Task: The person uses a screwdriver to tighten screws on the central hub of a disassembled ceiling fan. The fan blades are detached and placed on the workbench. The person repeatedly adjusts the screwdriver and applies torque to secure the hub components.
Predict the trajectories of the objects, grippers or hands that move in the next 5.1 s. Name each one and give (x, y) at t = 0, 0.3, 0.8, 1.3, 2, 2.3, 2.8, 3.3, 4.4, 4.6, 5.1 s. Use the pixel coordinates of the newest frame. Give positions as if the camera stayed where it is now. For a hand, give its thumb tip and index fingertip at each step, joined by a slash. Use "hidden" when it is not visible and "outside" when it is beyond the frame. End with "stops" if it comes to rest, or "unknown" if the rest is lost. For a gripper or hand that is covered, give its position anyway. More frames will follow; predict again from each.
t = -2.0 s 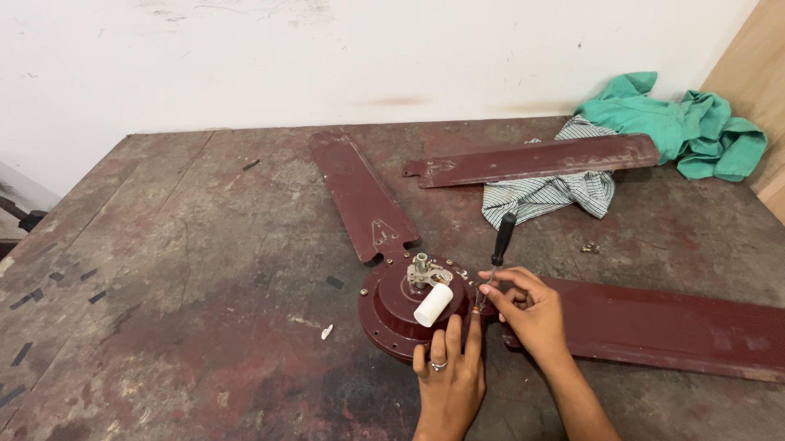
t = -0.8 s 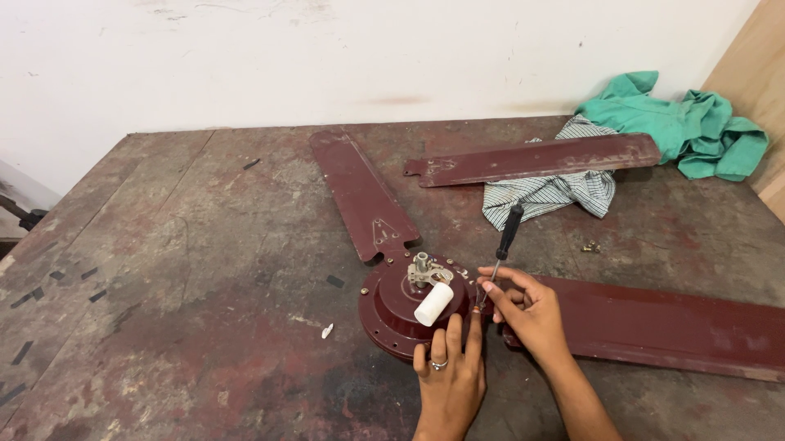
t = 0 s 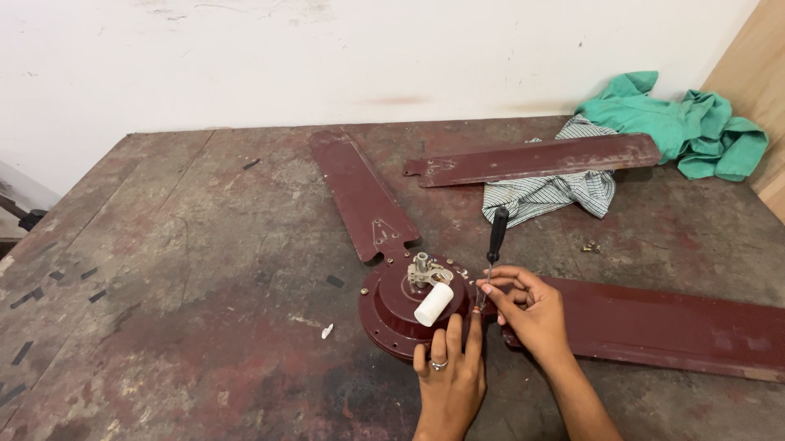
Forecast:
black-handled screwdriver: (492, 258) (491, 259) (504, 258) (504, 262) (496, 259) (496, 258) (510, 258) (536, 310) (512, 319) (511, 323) (511, 326)
right hand: (488, 289)/(489, 273) (489, 288)/(484, 273) (494, 286)/(486, 275) (485, 289)/(485, 274) (489, 290)/(487, 269) (491, 287)/(484, 268) (497, 286)/(486, 273) (520, 271)/(502, 287) (481, 307)/(486, 297) (487, 305)/(486, 294) (482, 308)/(489, 300)

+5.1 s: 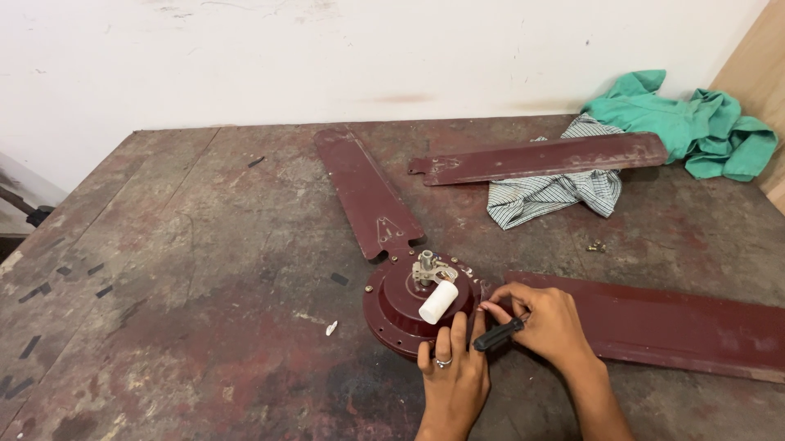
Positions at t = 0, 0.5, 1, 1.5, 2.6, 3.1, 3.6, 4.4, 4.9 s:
black-handled screwdriver: (516, 325) (512, 328) (510, 325) (511, 324) (538, 270) (536, 271) (530, 273) (512, 277) (500, 269)
right hand: (487, 306)/(495, 299) (494, 313)/(485, 298) (493, 318)/(492, 303) (498, 321)/(489, 297) (523, 271)/(516, 269) (519, 272)/(513, 270) (511, 276)/(508, 267) (498, 285)/(509, 276) (502, 282)/(502, 273)

